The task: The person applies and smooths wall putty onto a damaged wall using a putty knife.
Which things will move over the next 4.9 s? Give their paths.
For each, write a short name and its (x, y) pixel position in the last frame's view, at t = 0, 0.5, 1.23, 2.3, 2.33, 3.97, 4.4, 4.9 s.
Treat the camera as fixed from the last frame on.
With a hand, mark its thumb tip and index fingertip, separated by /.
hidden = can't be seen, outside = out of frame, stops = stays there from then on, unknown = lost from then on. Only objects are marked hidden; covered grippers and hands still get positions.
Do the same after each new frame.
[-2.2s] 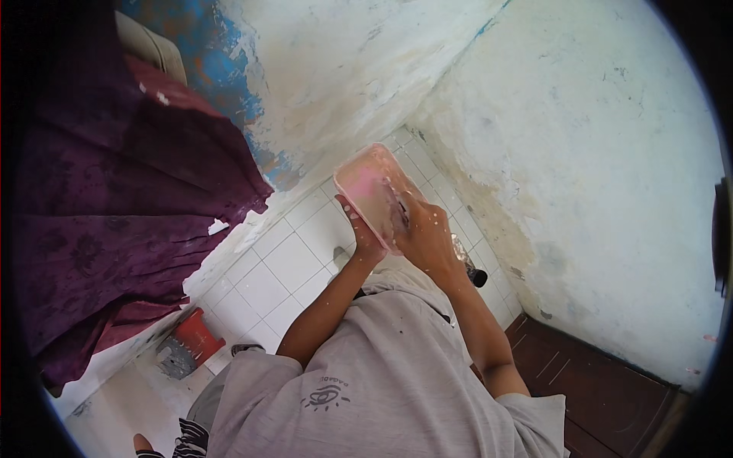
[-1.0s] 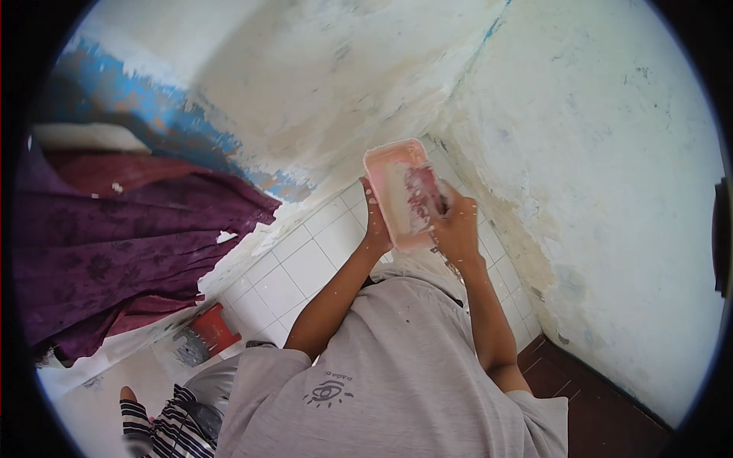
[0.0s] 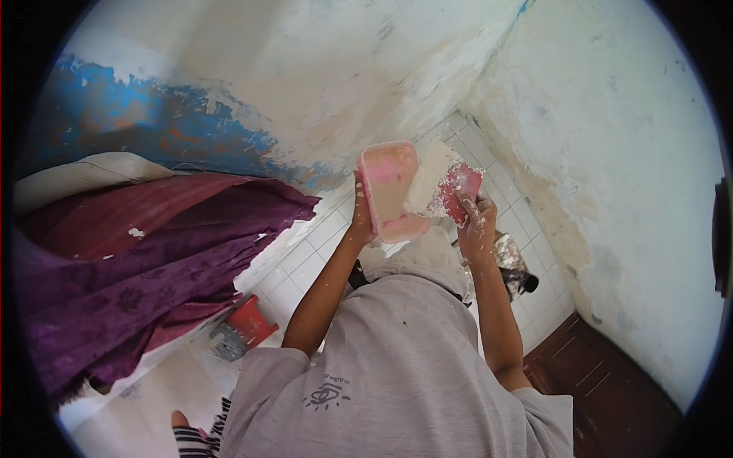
pink plastic putty tub: (393, 191) (315, 264) (304, 275) (304, 271) (305, 270) (307, 279) (307, 278) (303, 283)
red putty knife: (444, 183) (377, 189) (364, 180) (367, 172) (370, 175) (371, 188) (346, 166) (347, 165)
left hand: (354, 173)/(393, 167) (286, 253)/(309, 251) (278, 271)/(300, 265) (285, 267)/(308, 264) (286, 266)/(310, 263) (290, 275)/(315, 271) (290, 275)/(315, 271) (285, 279)/(310, 274)
right hand: (460, 191)/(456, 184) (378, 190)/(377, 187) (364, 179)/(363, 178) (370, 178)/(366, 178) (372, 180)/(368, 179) (371, 185)/(367, 188) (346, 171)/(343, 176) (351, 160)/(354, 167)

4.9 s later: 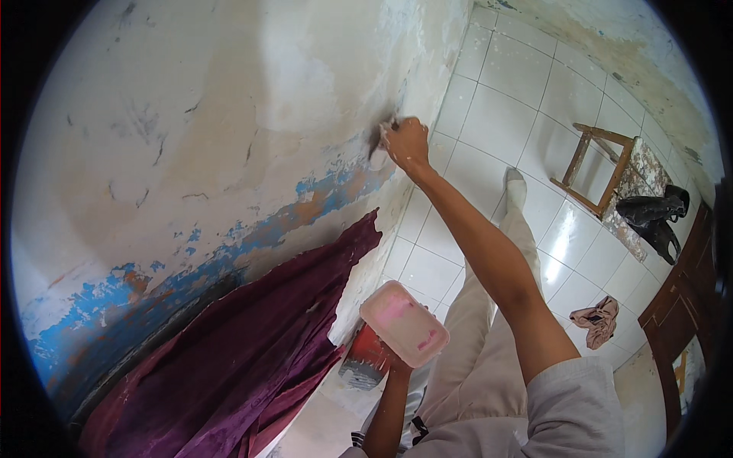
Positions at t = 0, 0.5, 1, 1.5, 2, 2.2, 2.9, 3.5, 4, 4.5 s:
pink plastic putty tub: (404, 324) (402, 324) (399, 322) (395, 314) (383, 314) (379, 314) (383, 312) (387, 310) (385, 300) (391, 287)
red putty knife: (383, 141) (422, 157) (369, 197) (351, 150) (411, 164) (379, 162) (253, 75) (282, 71) (367, 108) (420, 112)
left hand: (378, 331)/(409, 308) (376, 330)/(409, 306) (372, 334)/(405, 309) (364, 329)/(391, 304) (346, 322)/(379, 297) (342, 323)/(375, 297) unknown
right hand: (383, 131)/(395, 138) (421, 160)/(421, 164) (372, 206)/(370, 194) (343, 176)/(353, 160) (416, 165)/(411, 167) (381, 157)/(382, 161) (258, 49)/(288, 68) (285, 38)/(306, 60) (383, 89)/(389, 96) (406, 96)/(413, 102)

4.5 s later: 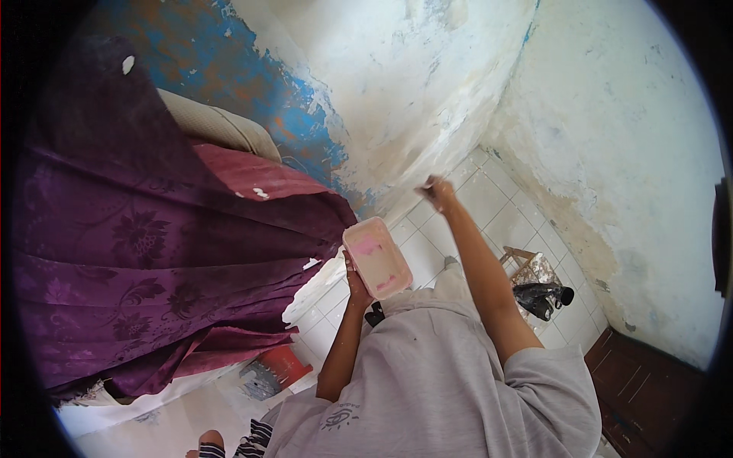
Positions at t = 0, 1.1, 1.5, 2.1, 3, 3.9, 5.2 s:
pink plastic putty tub: (377, 258) (377, 249) (375, 246) (374, 249) (372, 246) (377, 242) (340, 293)
red putty knife: (424, 190) (432, 150) (399, 186) (400, 189) (428, 156) (443, 167) (419, 174)
left hand: (342, 256)/(369, 244) (343, 251)/(368, 237) (342, 248)/(367, 233) (340, 250)/(365, 237) (338, 248)/(361, 235) (340, 242)/(366, 231) (309, 289)/(330, 279)
right hand: (422, 181)/(423, 184) (430, 153)/(430, 155) (405, 174)/(399, 175) (399, 180)/(399, 184) (427, 145)/(422, 149) (462, 173)/(450, 166) (433, 180)/(429, 176)

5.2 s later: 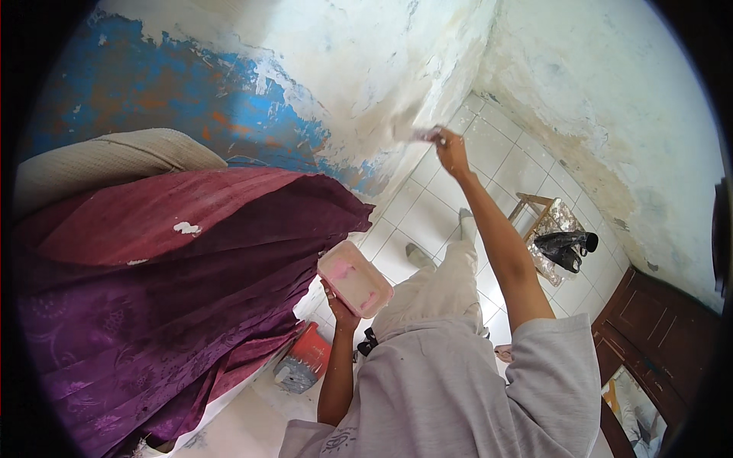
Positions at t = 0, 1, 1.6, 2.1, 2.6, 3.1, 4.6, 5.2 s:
pink plastic putty tub: (355, 279) (395, 213) (430, 200) (391, 238) (376, 234) (377, 235) (372, 245) (377, 238)
red putty knife: (417, 134) (440, 230) (460, 197) (445, 165) (403, 138) (403, 135) (390, 149) (425, 113)
left hand: (321, 283)/(341, 267) (353, 225)/(385, 197) (380, 200)/(408, 179) (353, 250)/(370, 224) (337, 242)/(357, 220) (339, 240)/(359, 220) (334, 248)/(355, 227) (338, 239)/(361, 222)
right hand: (434, 138)/(429, 134) (463, 241)/(462, 219) (476, 205)/(471, 176) (454, 164)/(452, 156) (410, 134)/(407, 132) (410, 126)/(405, 129) (408, 145)/(399, 146) (443, 117)/(433, 113)

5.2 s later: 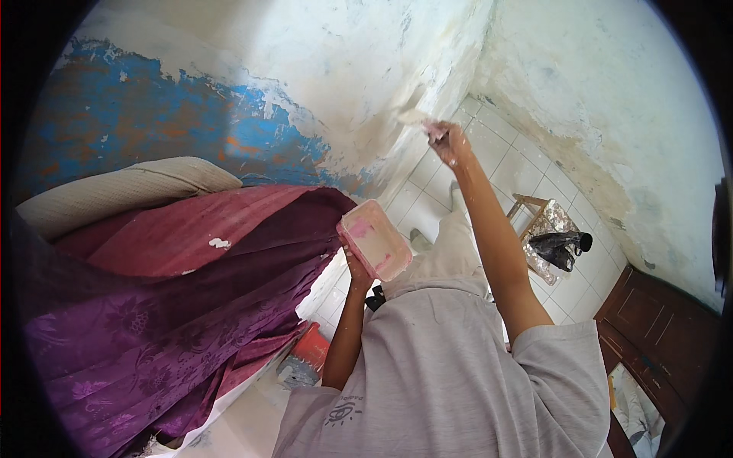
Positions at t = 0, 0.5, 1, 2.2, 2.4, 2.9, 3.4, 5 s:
pink plastic putty tub: (376, 240) (370, 247) (375, 244) (373, 246) (372, 247) (367, 250) (370, 246) (368, 265)
red putty knife: (420, 121) (381, 161) (418, 97) (415, 118) (414, 137) (378, 163) (430, 111) (395, 160)
left hand: (339, 242)/(361, 225) (335, 247)/(355, 230) (339, 242)/(361, 226) (337, 247)/(359, 231) (337, 248)/(359, 232) (332, 252)/(351, 236) (336, 247)/(357, 231) (335, 262)/(355, 251)
right hand: (437, 125)/(428, 121) (398, 156)/(391, 157) (436, 99)/(430, 99) (430, 118)/(423, 119) (430, 138)/(422, 136) (395, 158)/(390, 159) (448, 113)/(442, 111) (395, 171)/(398, 159)

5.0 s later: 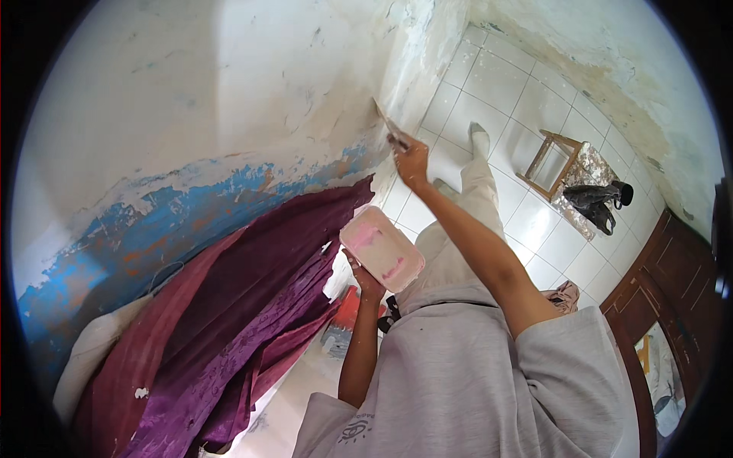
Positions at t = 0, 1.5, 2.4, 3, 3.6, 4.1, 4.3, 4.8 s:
red putty knife: (388, 125) (407, 100) (379, 114) (379, 145) (412, 71) (382, 153) (394, 122) (416, 80)
right hand: (391, 138)/(392, 122) (412, 99)/(406, 102) (383, 114)/(380, 119) (395, 137)/(392, 139) (433, 69)/(428, 73) (400, 146)/(397, 149) (401, 114)/(397, 118) (428, 80)/(425, 85)

